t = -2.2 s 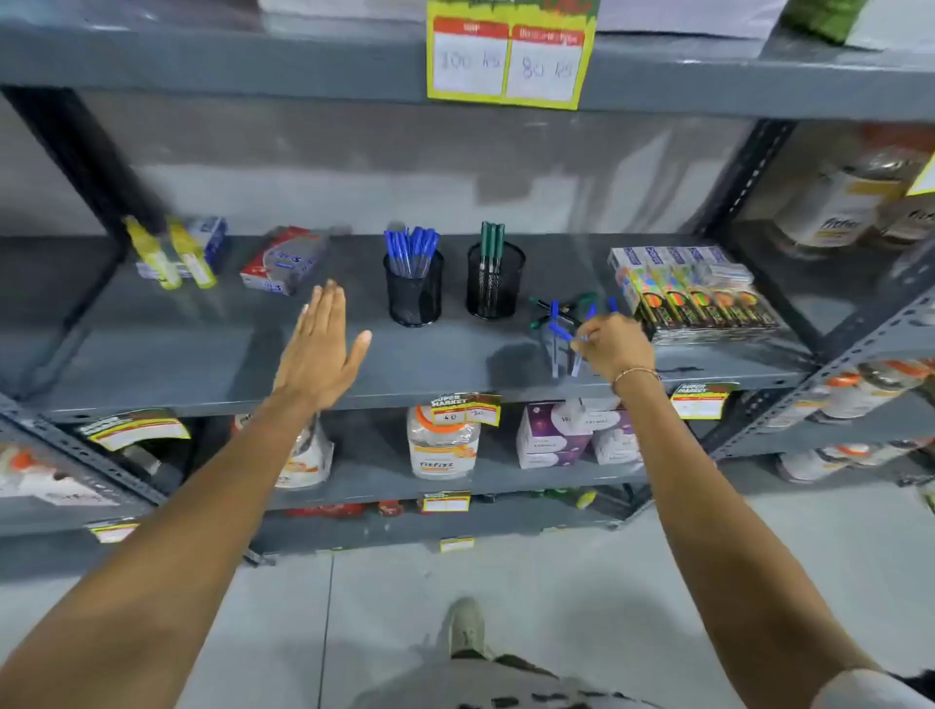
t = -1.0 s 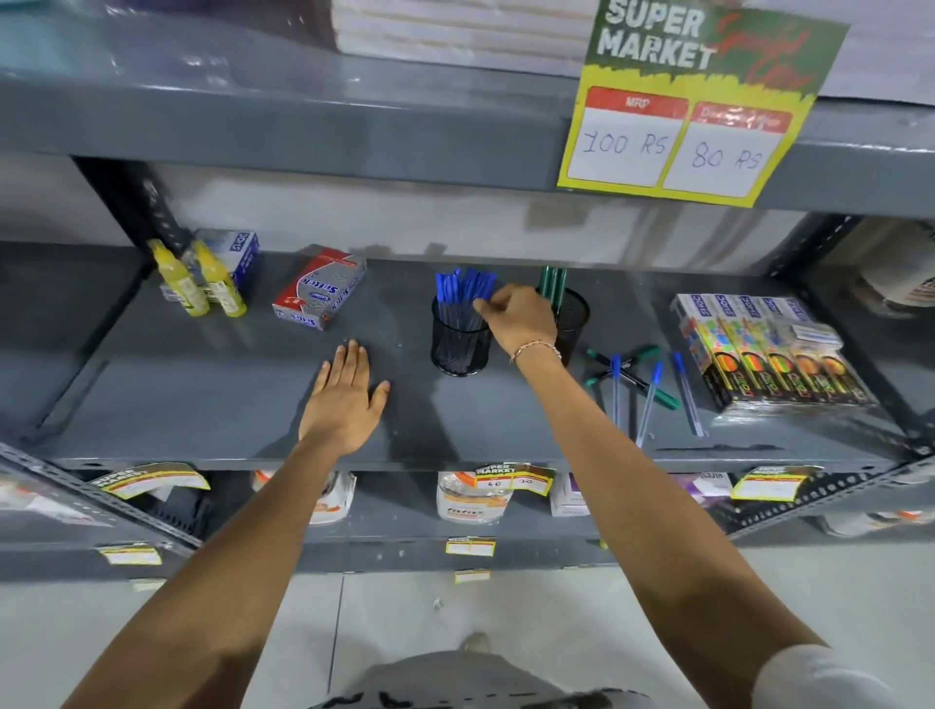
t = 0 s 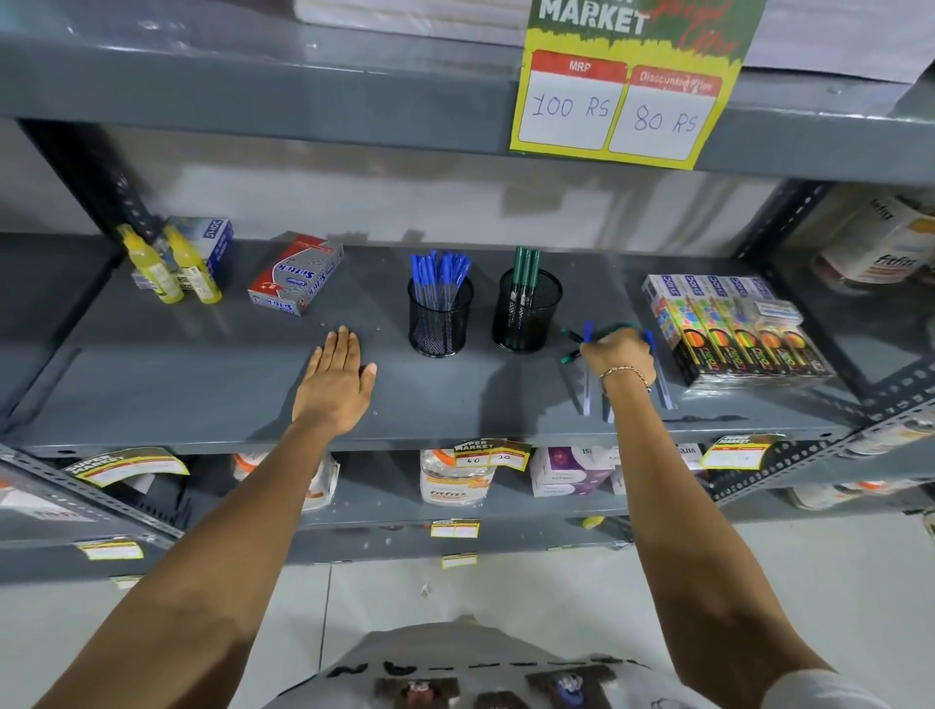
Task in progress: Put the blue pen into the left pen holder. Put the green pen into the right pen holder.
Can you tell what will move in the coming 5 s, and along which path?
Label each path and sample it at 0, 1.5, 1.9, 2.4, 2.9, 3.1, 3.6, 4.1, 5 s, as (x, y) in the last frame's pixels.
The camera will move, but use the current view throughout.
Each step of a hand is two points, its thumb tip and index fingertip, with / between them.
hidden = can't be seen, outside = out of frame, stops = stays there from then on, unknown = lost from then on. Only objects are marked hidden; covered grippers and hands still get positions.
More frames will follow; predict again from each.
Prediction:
blue pen: (612, 386) (621, 378) (603, 300) (450, 279) hidden hidden hidden hidden hidden
blue pen: (659, 373) (659, 373) (659, 373) (659, 373) (659, 373) (656, 361) (655, 363) (503, 231) hidden
right hand: (584, 339)/(597, 359) (609, 368)/(646, 371) (600, 287)/(600, 304) (444, 268)/(454, 272) (601, 297)/(596, 300) (654, 352)/(655, 359) (647, 367)/(668, 367) (520, 246)/(510, 240) (594, 360)/(582, 364)

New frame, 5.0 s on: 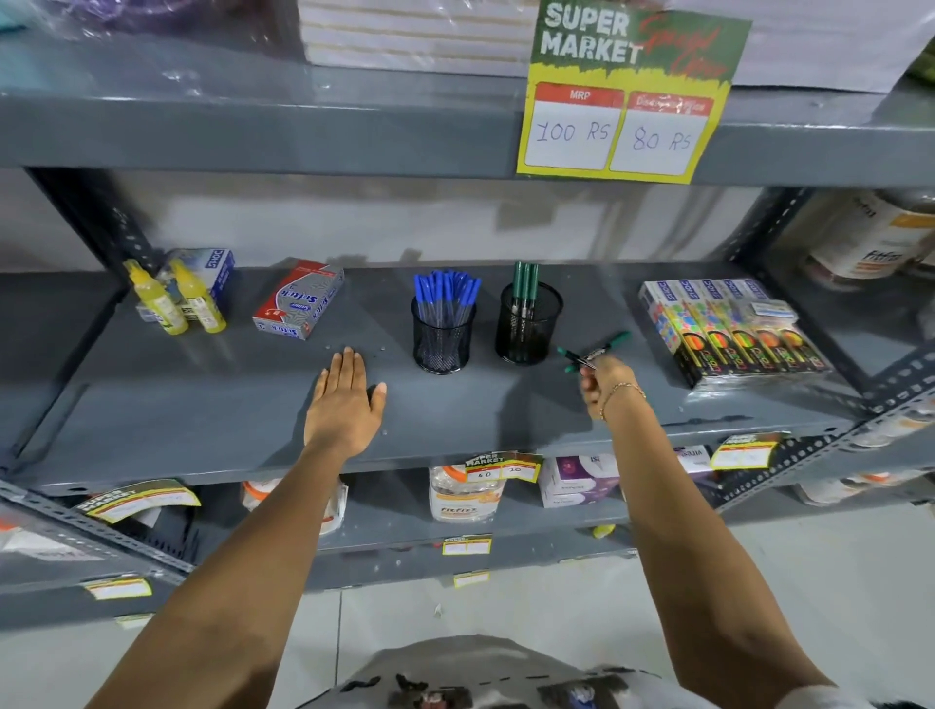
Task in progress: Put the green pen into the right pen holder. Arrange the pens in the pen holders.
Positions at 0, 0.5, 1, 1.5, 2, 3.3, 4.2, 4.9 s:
green pen: (593, 368) (617, 360) (554, 272) (538, 300) (538, 300) hidden hidden hidden
green pen: (598, 352) (598, 352) (598, 352) (598, 352) (597, 350) (542, 294) hidden hidden
right hand: (597, 368)/(586, 373) (622, 355)/(610, 367) (550, 270)/(556, 291) (593, 286)/(587, 307) (589, 351)/(599, 361) (550, 289)/(560, 289) (463, 287)/(470, 280) (473, 281)/(463, 273)

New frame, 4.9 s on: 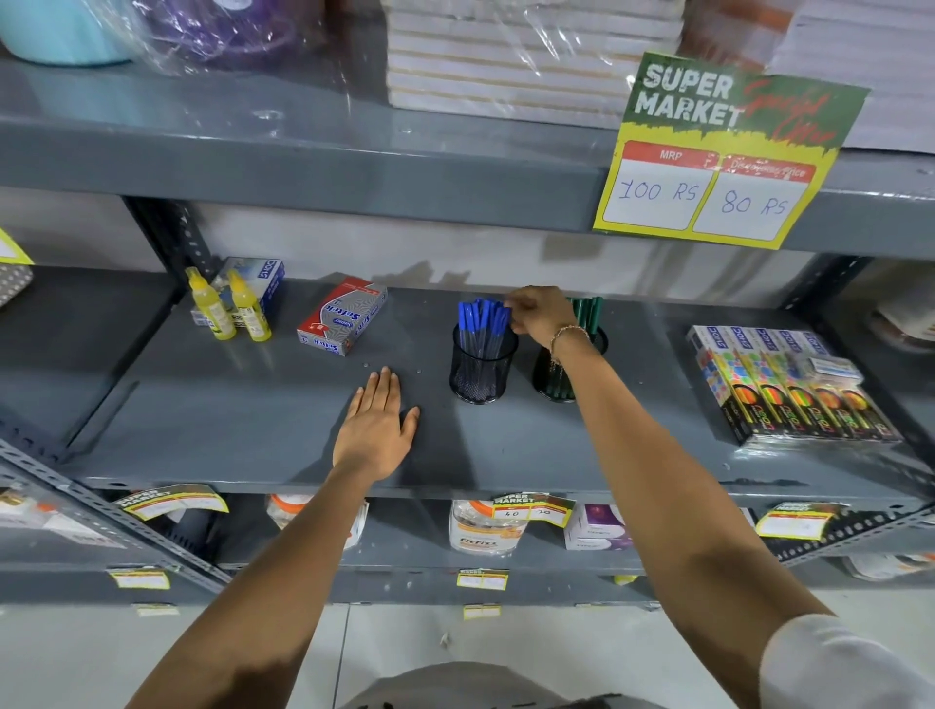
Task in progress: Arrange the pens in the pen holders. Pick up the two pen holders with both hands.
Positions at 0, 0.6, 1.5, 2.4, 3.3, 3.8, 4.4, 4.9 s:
black mesh holder with blue pens: (481, 368) (481, 368) (481, 368) (481, 368) (481, 368) (482, 358) (482, 363) (482, 408)
black mesh holder with green pens: (567, 364) (567, 364) (567, 364) (567, 364) (567, 364) (570, 357) (569, 363) (579, 407)
left hand: (412, 406)/(389, 372) (413, 405)/(390, 372) (413, 407)/(389, 372) (412, 407)/(389, 372) (411, 407)/(389, 372) (508, 386)/(437, 331) (504, 389)/(466, 351) (504, 443)/(469, 392)
right hand: (517, 313)/(508, 304) (507, 289)/(497, 288) (517, 294)/(531, 322) (498, 324)/(502, 320) (483, 294)/(506, 341) (537, 381)/(602, 341) (544, 388)/(587, 352) (552, 440)/(598, 402)

